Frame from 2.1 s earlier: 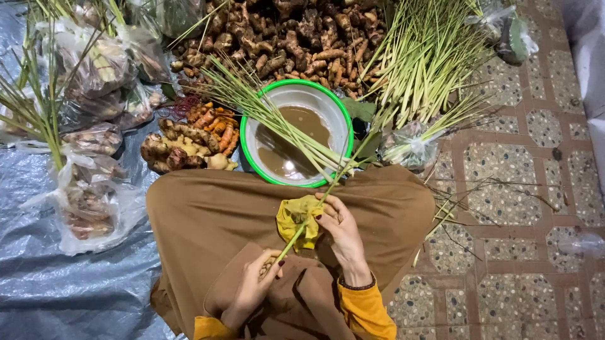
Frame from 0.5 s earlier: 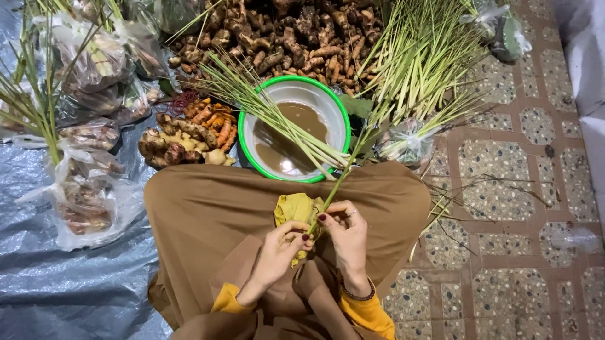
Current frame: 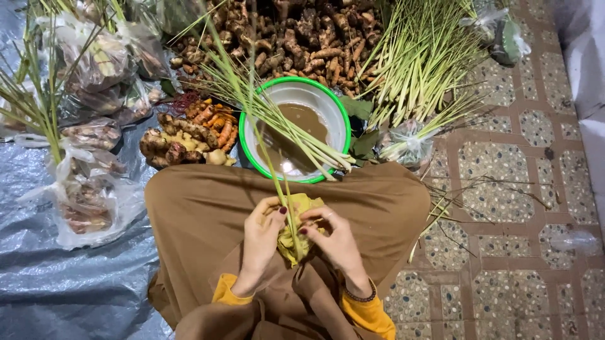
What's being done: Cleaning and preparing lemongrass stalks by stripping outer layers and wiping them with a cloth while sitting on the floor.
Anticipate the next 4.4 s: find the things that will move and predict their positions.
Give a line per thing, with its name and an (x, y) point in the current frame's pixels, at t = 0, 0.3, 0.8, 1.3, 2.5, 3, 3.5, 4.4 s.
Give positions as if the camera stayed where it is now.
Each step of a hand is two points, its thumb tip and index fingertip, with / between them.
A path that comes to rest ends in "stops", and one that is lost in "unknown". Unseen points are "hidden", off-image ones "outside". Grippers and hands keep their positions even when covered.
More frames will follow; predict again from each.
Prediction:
long lemongrass stalk: (257, 134) (212, 144) (192, 146) (175, 171) (180, 176) (175, 187) (174, 182) (185, 171)
dry lemongrass sheath: hidden hidden (280, 195) (255, 196) (259, 192) (294, 199) (268, 190) (278, 192)
left hand: (287, 208)/(287, 200) (283, 209)/(280, 202) (294, 216)/(290, 209) (274, 217)/(264, 207) (297, 223)/(294, 214) (295, 224)/(296, 214) (290, 228)/(282, 208) (294, 227)/(290, 206)
right hand: (298, 230)/(300, 214) (295, 230)/(298, 221) (303, 225)/(305, 221) (303, 234)/(300, 222) (314, 221)/(311, 222) (315, 219)/(314, 220) (310, 224)/(307, 222) (313, 223)/(309, 220)

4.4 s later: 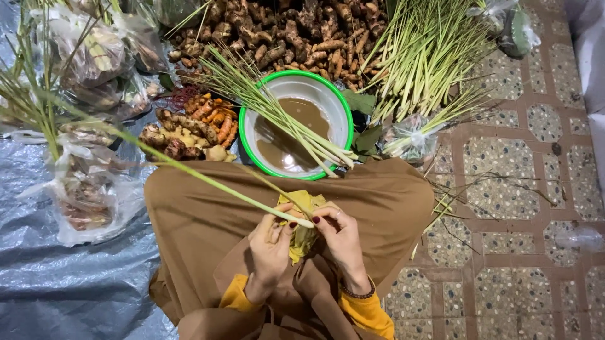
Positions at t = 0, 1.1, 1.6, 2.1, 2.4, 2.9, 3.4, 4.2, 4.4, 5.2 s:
long lemongrass stalk: (184, 169) (192, 170) (195, 160) (220, 138) (196, 142) (203, 143) (231, 136) (291, 156) (283, 157) (384, 178)
yellow cloth: (301, 217) (301, 217) (301, 217) (301, 217) (301, 217) (301, 217) (296, 225) (294, 239) (299, 239) (318, 234)
dry lemongrass sheath: (279, 191) (298, 186) (322, 213) (343, 206) (446, 179) hidden hidden hidden hidden hidden
left hand: (294, 226)/(291, 205) (305, 235)/(309, 222) (301, 247)/(308, 237) (269, 235)/(274, 215) (256, 220)/(260, 201) (267, 212)/(270, 191) (272, 215)/(274, 192) (297, 245)/(291, 212) (294, 248)/(292, 215) (306, 249)/(310, 214)
right hand: (314, 221)/(310, 219) (319, 218)/(313, 220) (322, 240)/(315, 247) (314, 258)/(315, 253) (438, 211)/(440, 209) (351, 213)/(346, 205) (312, 242)/(306, 234) (307, 253)/(322, 240) (292, 247)/(311, 232) (334, 228)/(329, 217)

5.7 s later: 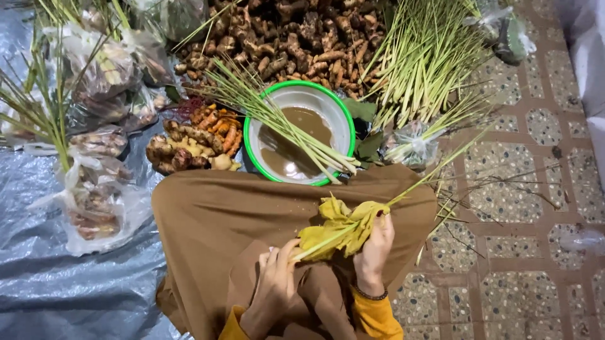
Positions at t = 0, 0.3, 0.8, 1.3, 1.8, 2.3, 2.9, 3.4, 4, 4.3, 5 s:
long lemongrass stalk: (395, 199) (394, 197) (372, 165) (378, 198) (381, 194) (373, 224) (369, 246) (261, 189) (325, 178) (338, 182) (339, 193)
yellow cloth: (340, 229) (341, 226) (304, 237) (332, 229) (343, 219) (367, 210) (384, 211) (395, 211) (301, 232) (302, 233) (310, 223)
left hand: (293, 267)/(297, 241) (286, 269)/(300, 249) (300, 263)/(300, 249) (287, 287)/(290, 275) (275, 295)/(282, 290) (269, 307)/(274, 311) (249, 315)/(260, 315) (223, 284)/(230, 275) (306, 257)/(303, 247) (305, 267)/(303, 257) (293, 278)/(296, 262)
right hand: (376, 215)/(368, 207) (377, 212)/(367, 202) (316, 243)/(310, 231) (355, 220)/(345, 215) (381, 202)/(371, 195) (406, 196)/(401, 190) (443, 201)/(437, 194) (426, 203)/(412, 196) (314, 233)/(306, 226) (324, 225)/(316, 223) (328, 217)/(324, 215)

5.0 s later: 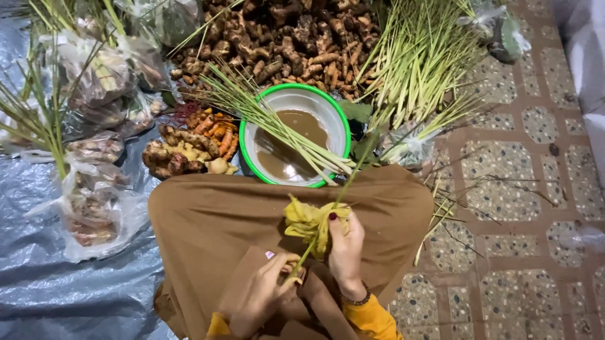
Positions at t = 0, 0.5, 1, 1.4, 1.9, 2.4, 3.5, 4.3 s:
long lemongrass stalk: (341, 194) (361, 192) (369, 195) (355, 227) (348, 237) (297, 200) (338, 188) (295, 191)
yellow cloth: (313, 223) (328, 217) (334, 219) (342, 218) (352, 214) (332, 235) (316, 240) (322, 238)
left hand: (296, 279)/(300, 263) (301, 277)/(308, 278) (296, 289)/(301, 293) (286, 304)/(290, 311) (262, 308)/(265, 319) (252, 275)/(261, 285) (290, 266)/(299, 270) (276, 252)/(286, 253)
right hand: (331, 217)/(326, 215) (352, 212)/(346, 209) (361, 209)/(359, 201) (383, 199)/(381, 193) (401, 197)/(398, 192) (354, 213)/(351, 206) (325, 223)/(326, 216) (332, 223)/(330, 216)

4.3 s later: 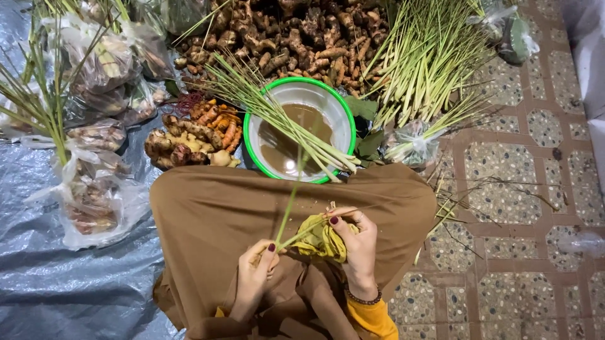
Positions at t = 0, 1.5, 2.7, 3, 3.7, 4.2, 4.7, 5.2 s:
long lemongrass stalk: (295, 189) (207, 161) (246, 147) (226, 149) (203, 162) (214, 160) (205, 163) (180, 174)
yellow cloth: (321, 237) (318, 241) (305, 245) stops
left hand: (274, 250)/(284, 251) (266, 213)/(259, 217) (296, 229)/(293, 222) (294, 229)/(292, 223) (279, 224)/(276, 216) (291, 229)/(284, 217) stops
right hand: (332, 222)/(331, 215) (290, 245)/(288, 236) (304, 230)/(303, 227) (305, 229)/(304, 229) (297, 244)/(295, 232) (301, 237)/(299, 234) (301, 236)/(298, 229) (303, 232)/(302, 230)

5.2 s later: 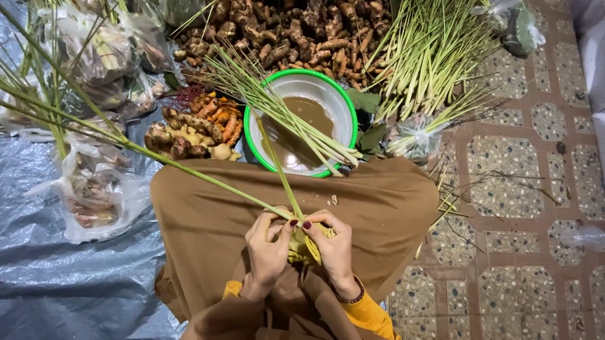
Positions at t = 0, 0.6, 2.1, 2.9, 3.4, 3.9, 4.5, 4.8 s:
long lemongrass stalk: (180, 167) (184, 162) (301, 150) (346, 168) (344, 179) (347, 181) (333, 196) (337, 195)
yellow cloth: (306, 243) (305, 244) (304, 224) (315, 224) (330, 221) (335, 221) (354, 215) (364, 216)
left hand: (294, 224)/(290, 213) (292, 223)/(287, 212) (292, 230)/(294, 211) (300, 238)/(303, 224) (285, 250)/(291, 238) (278, 258)/(282, 249) (260, 262)/(261, 259) (262, 261)/(262, 259)
right hand: (305, 227)/(304, 225) (305, 227)/(304, 226) (304, 226)/(304, 198) (324, 218)/(323, 213) (352, 208)/(353, 204) (360, 207)/(360, 204) (392, 200)/(391, 195) (410, 202)/(409, 197)

